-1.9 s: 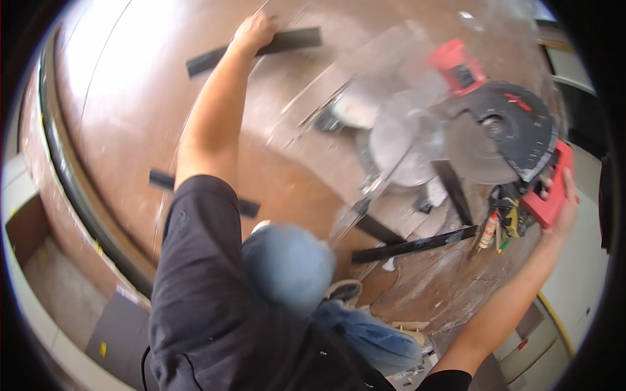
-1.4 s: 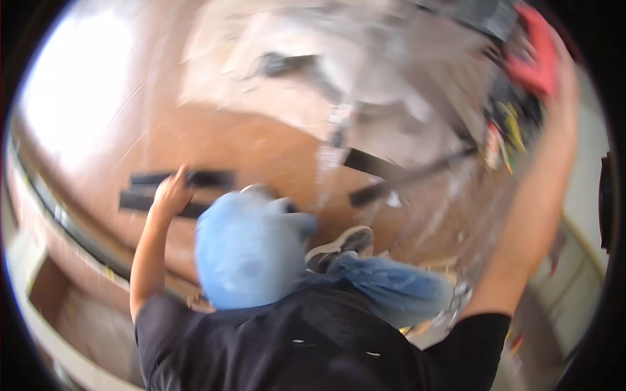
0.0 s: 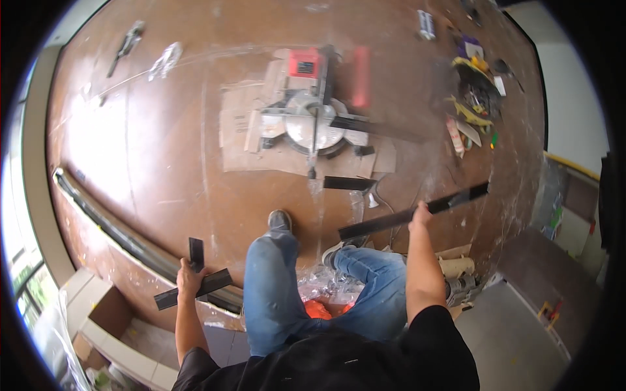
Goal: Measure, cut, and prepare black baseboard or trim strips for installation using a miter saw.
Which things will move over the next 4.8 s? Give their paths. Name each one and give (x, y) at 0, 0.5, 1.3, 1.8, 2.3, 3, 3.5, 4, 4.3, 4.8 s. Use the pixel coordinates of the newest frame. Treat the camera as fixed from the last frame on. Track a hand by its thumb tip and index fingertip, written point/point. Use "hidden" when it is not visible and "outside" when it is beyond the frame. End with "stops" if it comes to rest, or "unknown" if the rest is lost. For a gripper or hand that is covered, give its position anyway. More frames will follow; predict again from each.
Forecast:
short black baseboard strip: (197, 262) (184, 341) (61, 238) (80, 47) hidden hidden hidden hidden hidden hidden
short black baseboard strip: (193, 289) (176, 374) (43, 263) hidden hidden hidden hidden hidden hidden hidden
long black baseboard strip: (416, 213) (554, 250) outside outside outside hidden hidden hidden hidden hidden
left hand: (208, 267)/(191, 259) (186, 338)/(172, 334) (67, 239)/(62, 242) (84, 38)/(79, 43) unknown
right hand: (424, 202)/(426, 208) (543, 202)/(540, 223) (363, 27)/(400, 10) outside outside unknown

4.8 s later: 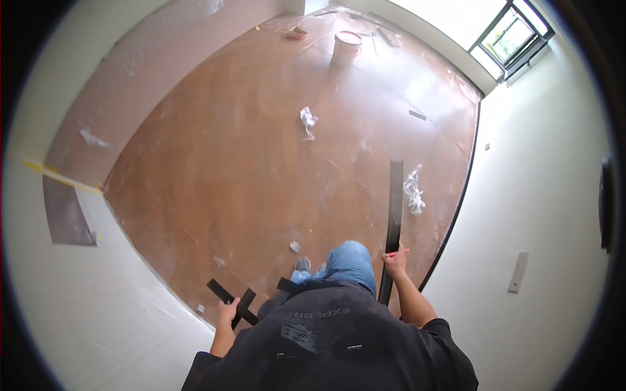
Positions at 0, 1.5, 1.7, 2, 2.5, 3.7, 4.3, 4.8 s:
short black baseboard strip: (232, 302) (260, 34) (265, 31) (279, 8) outside (323, 17) stops
short black baseboard strip: (241, 308) hidden hidden (272, 12) outside (319, 19) (319, 20) (312, 17)
long black baseboard strip: (393, 233) (352, 20) (345, 8) outside outside (345, 14) stops
red pencil: (396, 253) (353, 33) (349, 20) (345, 7) (359, 0) (356, 22) (356, 22) (346, 25)
left hand: (240, 296)/(230, 297) (267, 36)/(259, 39) (273, 32)/(267, 36) (282, 9)/(275, 11) outside (326, 18)/(322, 18) (323, 18)/(320, 18) (312, 14)/(310, 15)
right hand: (386, 254)/(397, 243) (352, 33)/(357, 36) (345, 19)/(348, 23) (342, 7)/(346, 11) (356, 1)/(358, 4) (353, 23)/(355, 22) (352, 22)/(354, 21) (347, 24)/(347, 23)

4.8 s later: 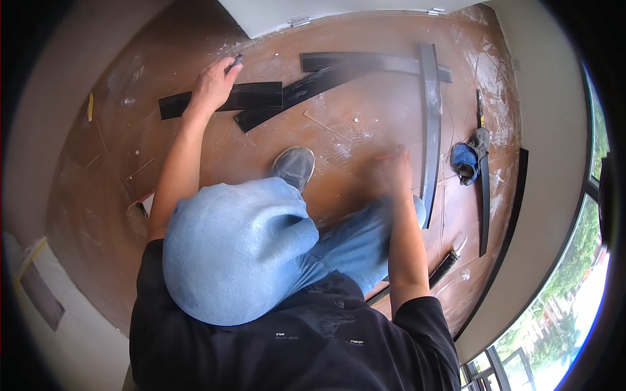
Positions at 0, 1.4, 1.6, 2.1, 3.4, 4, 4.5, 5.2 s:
short black baseboard strip: (298, 91) (293, 91) (306, 89) (292, 106) (256, 45) (235, 73) (240, 94) (89, 123)
short black baseboard strip: (223, 99) (309, 155) (319, 149) (298, 147) (315, 135) (337, 132) stops
left hand: (242, 67)/(237, 65) (289, 118)/(285, 104) (285, 111)/(281, 89) (266, 85)/(273, 74) (251, 26)/(250, 20) (248, 88)/(248, 81) (251, 103)/(256, 98) (244, 131)/(247, 129)
right hand: (392, 159)/(400, 146) (358, 164)/(355, 165) (364, 165)/(367, 166) (340, 122)/(336, 122) (333, 159)/(340, 154) (295, 138)/(310, 116) (318, 163)/(320, 153) (114, 128)/(134, 104)

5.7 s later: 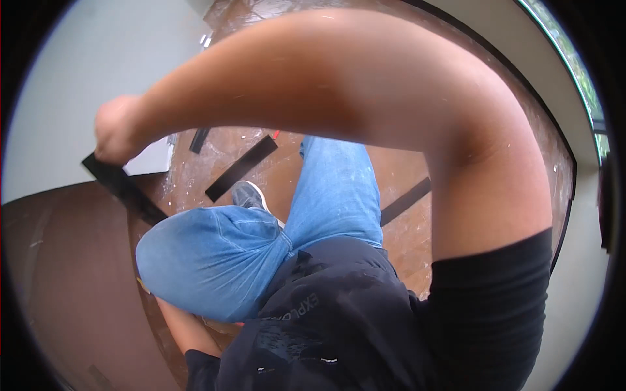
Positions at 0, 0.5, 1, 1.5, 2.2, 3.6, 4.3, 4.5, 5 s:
short black baseboard strip: (127, 192) (204, 121) (273, 83) (311, 82) (291, 87) (292, 85) (305, 107) (362, 95) (399, 130)
clear protective film: hidden hidden hidden hidden hidden (288, 99) (294, 104) (247, 87) hidden
left hand: (183, 226)/(185, 224) (171, 175)/(173, 170) (196, 125)/(202, 126) (279, 92)/(268, 87) (257, 98)/(256, 89) (270, 95)/(276, 65) (288, 111)/(292, 109) (184, 89)/(198, 87) (196, 271)/(199, 268)
right hand: (125, 163)/(137, 151) (351, 141)/(349, 129) (371, 66)/(365, 59) (368, 73)/(371, 63) (368, 86)/(365, 82) (286, 142)/(289, 138) (343, 83)/(336, 99) (426, 98)/(416, 103) (447, 136)/(436, 136)

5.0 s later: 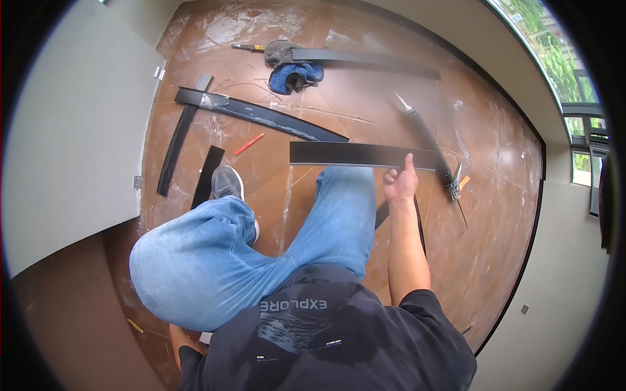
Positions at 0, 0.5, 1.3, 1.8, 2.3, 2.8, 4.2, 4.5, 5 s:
short black baseboard strip: (364, 154) (270, 139) (253, 100) (271, 98) (276, 108) (273, 120) (267, 127) stops
small black trim end cap: hidden hidden (280, 131) (294, 107) (369, 124) (368, 107) (356, 130) (354, 128) (353, 126)
left hand: (188, 306)/(190, 302) (121, 222)/(120, 213) (238, 109)/(249, 93) (244, 122)/(250, 103) (251, 118)/(249, 119) (241, 122)/(232, 116) (240, 125)/(229, 117) stops
right hand: (412, 155)/(401, 157) (303, 125)/(300, 138) (284, 123)/(281, 108) (303, 99)/(299, 91) (369, 124)/(368, 115) (363, 113)/(379, 96) (358, 129)/(366, 107) (352, 132)/(358, 110) (353, 127)/(360, 105)

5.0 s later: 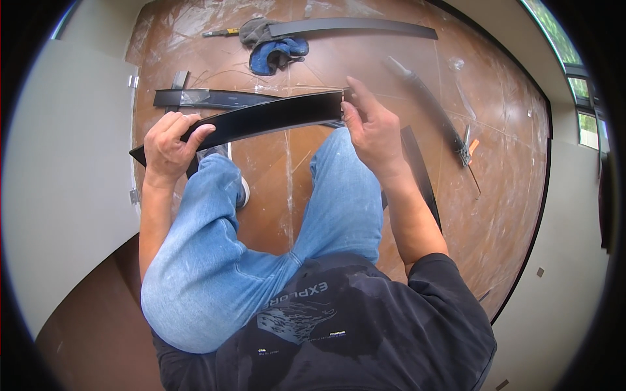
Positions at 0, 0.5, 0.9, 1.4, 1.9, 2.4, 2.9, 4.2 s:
short black baseboard strip: (243, 121) (240, 124) (242, 123) (242, 124) (242, 122) (242, 124) (241, 126) (253, 144)
small black trim end cap: (345, 105) (343, 107) (345, 106) (345, 106) (344, 103) (345, 104) (343, 106) (317, 134)
left hand: (212, 127)/(197, 121) (208, 127)/(194, 121) (212, 127)/(197, 121) (212, 128)/(196, 122) (212, 129)/(197, 123) (211, 129)/(198, 122) (209, 130)/(196, 123) (230, 158)/(225, 148)
right hand: (345, 106)/(350, 80) (344, 110)/(347, 84) (345, 106)/(349, 80) (347, 105)/(351, 79) (348, 108)/(349, 82) (345, 105)/(349, 81) (345, 108)/(347, 80) (313, 128)/(299, 119)

